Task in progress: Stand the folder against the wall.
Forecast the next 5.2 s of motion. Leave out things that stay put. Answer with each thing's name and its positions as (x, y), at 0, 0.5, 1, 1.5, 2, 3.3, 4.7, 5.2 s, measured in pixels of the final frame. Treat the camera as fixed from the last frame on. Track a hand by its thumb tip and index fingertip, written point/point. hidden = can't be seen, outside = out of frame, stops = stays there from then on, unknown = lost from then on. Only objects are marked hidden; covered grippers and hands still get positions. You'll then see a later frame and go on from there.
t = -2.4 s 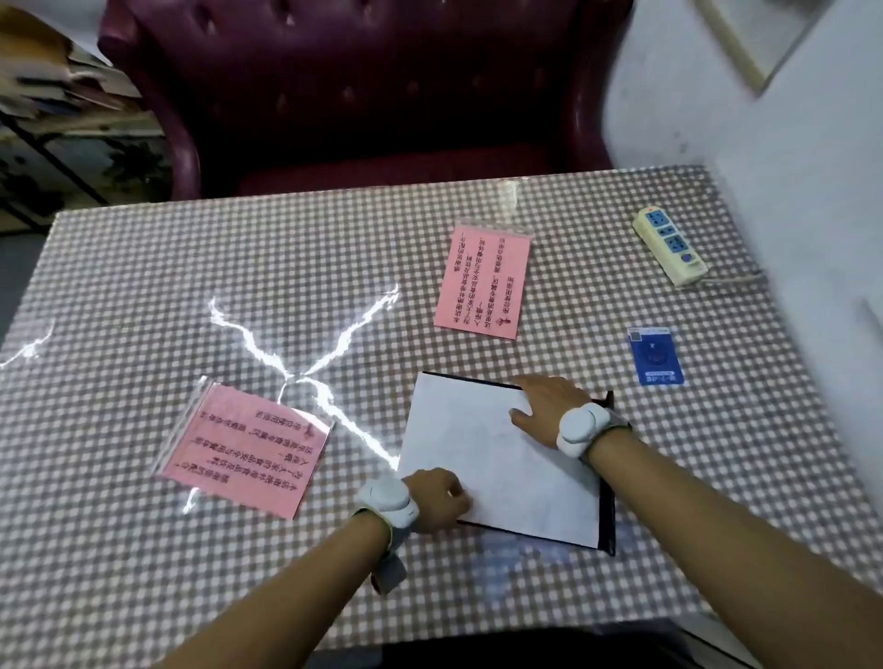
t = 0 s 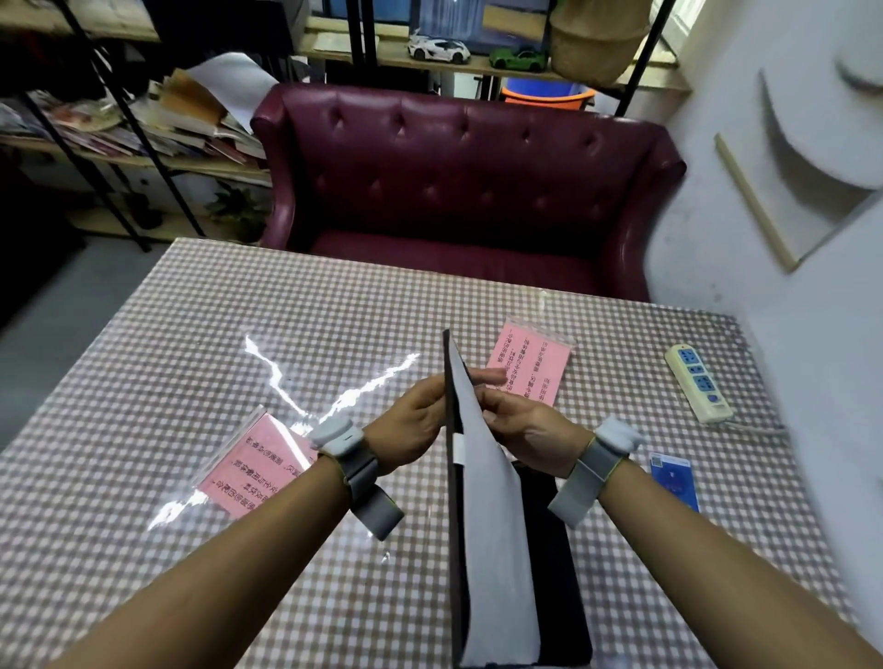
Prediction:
black folder with stickers: (490, 517) (486, 496) (492, 397) (481, 223) (545, 53) (545, 61) outside outside
left hand: (479, 399)/(505, 375) (489, 377)/(465, 390) (433, 278)/(457, 291) (356, 139)/(386, 177) outside (373, 6)/outside (842, 234)/outside (835, 347)/outside
right hand: (475, 416)/(451, 406) (462, 393)/(438, 373) (476, 343)/(462, 324) (614, 192)/(528, 234) (719, 14)/(638, 46) (706, 63)/(657, 95) outside outside

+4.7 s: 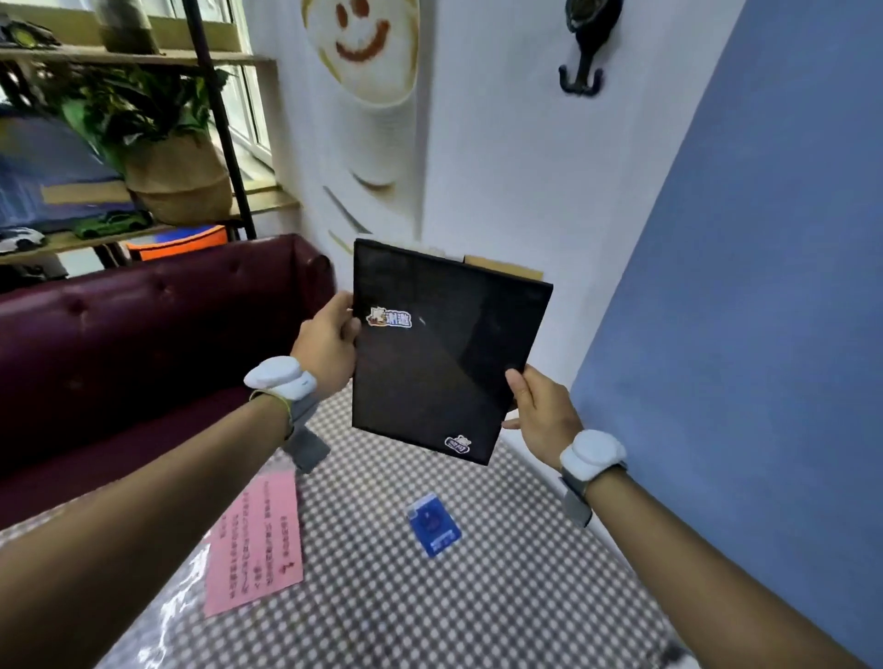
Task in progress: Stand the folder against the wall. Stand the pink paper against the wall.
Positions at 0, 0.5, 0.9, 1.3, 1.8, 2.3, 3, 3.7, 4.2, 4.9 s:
black folder with stickers: (441, 348) (491, 412) (521, 433) (536, 437) (538, 434) (532, 425) stops
left hand: (352, 321)/(368, 316) (432, 371)/(454, 359) (468, 387)/(484, 378) (488, 398)/(501, 377) (498, 410)/(501, 370) (535, 382)/(516, 332) (492, 350)/(466, 289) (259, 406)/(231, 337) outside outside
right hand: (511, 370)/(502, 382) (541, 436)/(535, 464) (567, 458)/(555, 469) (573, 461)/(562, 476) (569, 462)/(565, 472) (580, 435)/(620, 415) (532, 349)/(566, 302) (310, 389)/(339, 322) outside outside

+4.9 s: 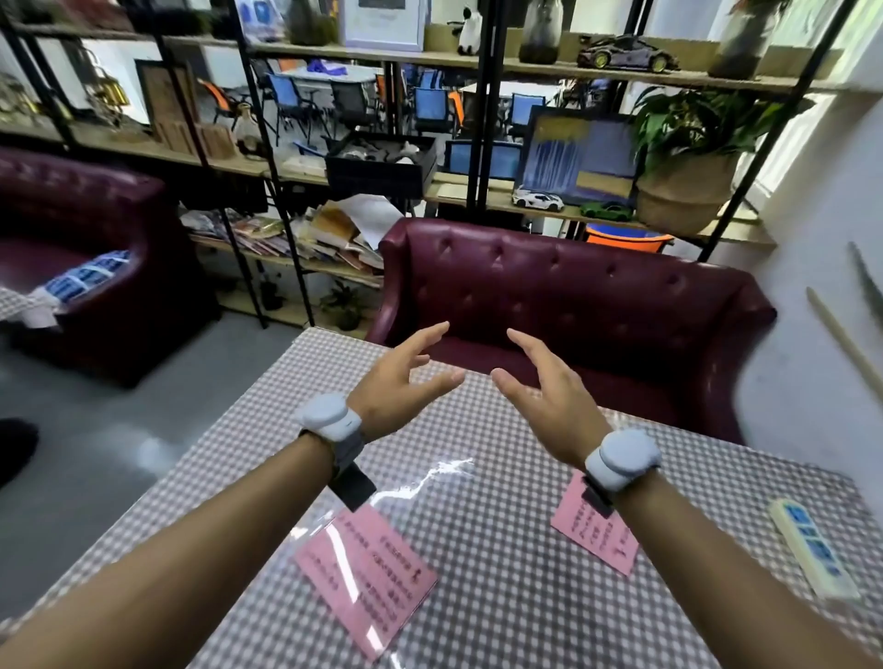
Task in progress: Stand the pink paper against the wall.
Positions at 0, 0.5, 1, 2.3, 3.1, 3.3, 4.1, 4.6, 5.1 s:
pink paper sign in clear stand: (366, 577) (366, 577) (366, 577) (383, 532) (549, 377) (606, 337) (679, 253) (725, 268) outside
left hand: (462, 371)/(446, 323) (382, 470)/(379, 426) (365, 527)/(385, 502) (365, 485)/(379, 490) (485, 372)/(494, 374) (518, 340)/(527, 343) (560, 270)/(569, 250) (610, 280)/(624, 264) (790, 344)/(805, 326)
right hand: (496, 369)/(510, 329) (406, 464)/(421, 426) (404, 539)/(419, 511) (439, 539)/(449, 512) (589, 419)/(588, 411) (646, 375)/(646, 366) (718, 291)/(718, 282) (774, 313)/(773, 307) outside

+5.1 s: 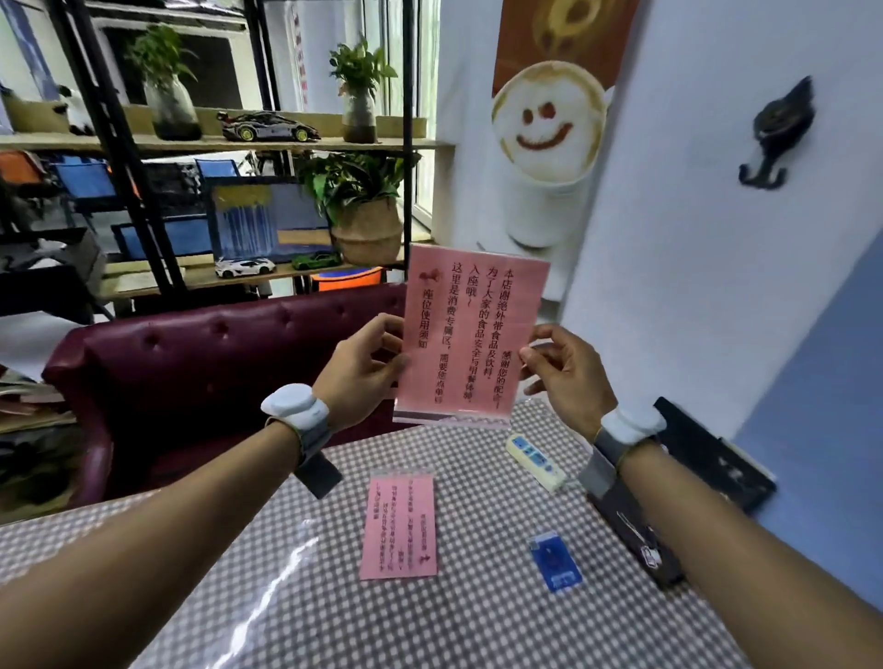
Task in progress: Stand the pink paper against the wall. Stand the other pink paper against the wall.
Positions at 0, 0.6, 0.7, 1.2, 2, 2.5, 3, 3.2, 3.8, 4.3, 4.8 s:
pink paper sign in clear stand: (468, 335) (586, 340) (588, 340) (578, 367) (530, 426) (525, 433) (524, 437) stops
left hand: (408, 355)/(411, 338) (521, 348)/(529, 338) (524, 345)/(533, 338) (527, 363)/(535, 354) (499, 432)/(504, 403) (496, 438)/(505, 413) (501, 449)/(505, 415) (500, 442)/(500, 414) (501, 388)/(482, 368) (472, 357)/(454, 327) (358, 366)/(341, 328)
right hand: (524, 351)/(521, 345) (640, 364)/(637, 357) (643, 365)/(639, 359) (618, 396)/(612, 379) (557, 456)/(548, 442) (548, 465)/(539, 454) (545, 468)/(538, 456) (542, 466)/(538, 447) (551, 390)/(550, 373) (521, 354)/(516, 322) (415, 364)/(409, 322)

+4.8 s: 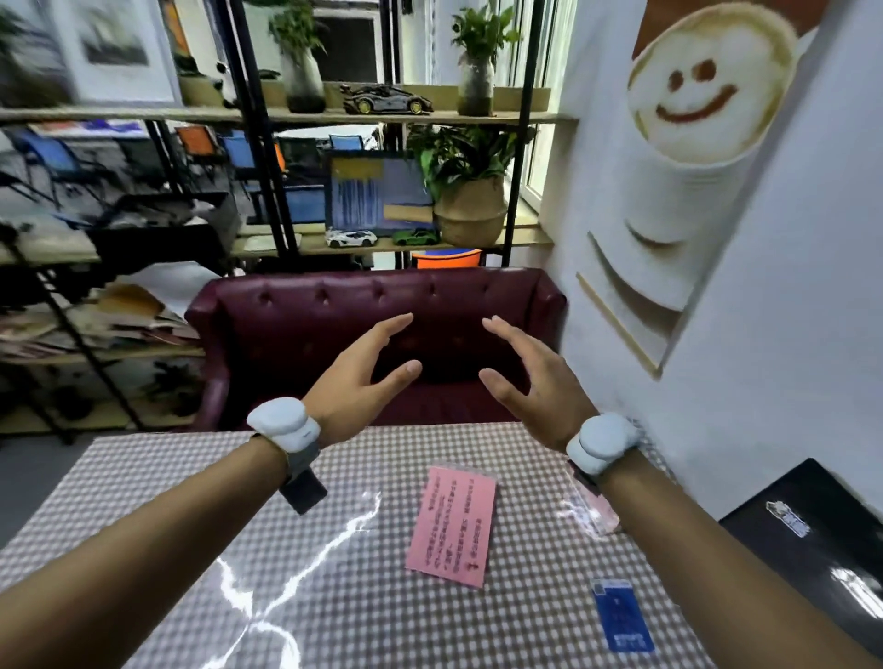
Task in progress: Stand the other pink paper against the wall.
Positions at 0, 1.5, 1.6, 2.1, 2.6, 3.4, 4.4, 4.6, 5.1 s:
pink paper sign in clear stand: (453, 526) (453, 526) (453, 526) (453, 526) (451, 520) (461, 518) (430, 404) (422, 363) (388, 269)
left hand: (418, 361)/(411, 315) (398, 434)/(406, 400) (401, 442)/(409, 409) (420, 497)/(422, 469) (413, 523)/(426, 497) (411, 526)/(421, 503) (382, 409)/(392, 411) (369, 374)/(377, 377) (319, 279)/(335, 276)
right hand: (482, 370)/(485, 319) (456, 424)/(470, 396) (463, 435)/(475, 408) (476, 490)/(486, 475) (471, 530)/(486, 500) (498, 501)/(486, 489) (476, 409)/(467, 417) (470, 365)/(461, 380) (457, 259)/(444, 276)

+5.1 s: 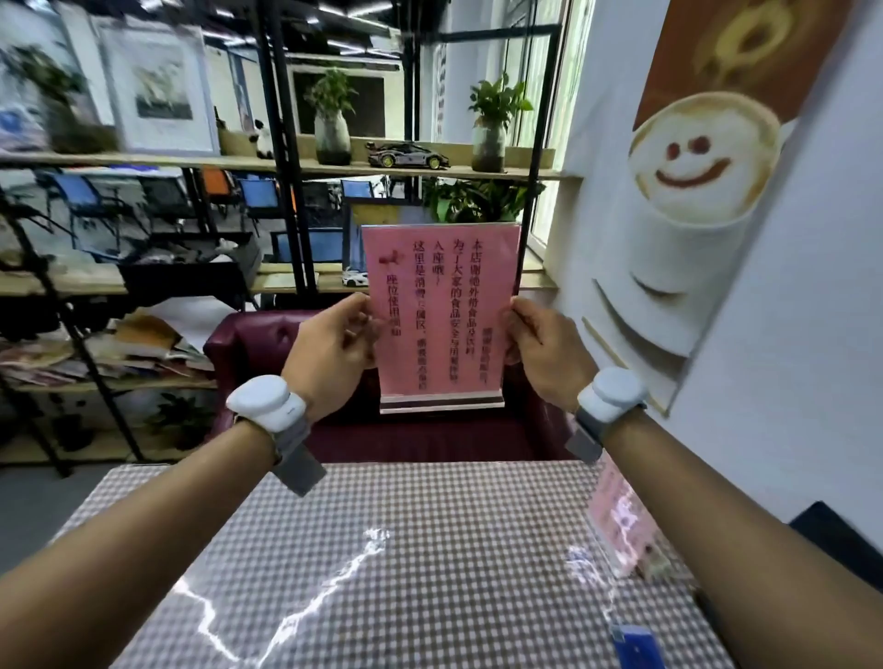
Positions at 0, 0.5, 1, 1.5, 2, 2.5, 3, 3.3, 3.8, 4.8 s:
pink paper sign in clear stand: (440, 313) (440, 303) (521, 331) (694, 397) outside outside outside outside outside outside
left hand: (379, 321)/(396, 319) (377, 308)/(381, 316) (456, 329)/(462, 331) (618, 380)/(623, 385) (849, 466)/(872, 482) outside outside outside outside outside
right hand: (502, 306)/(488, 320) (504, 298)/(498, 321) (586, 336)/(584, 361) (770, 421)/(754, 438) outside outside outside outside outside outside

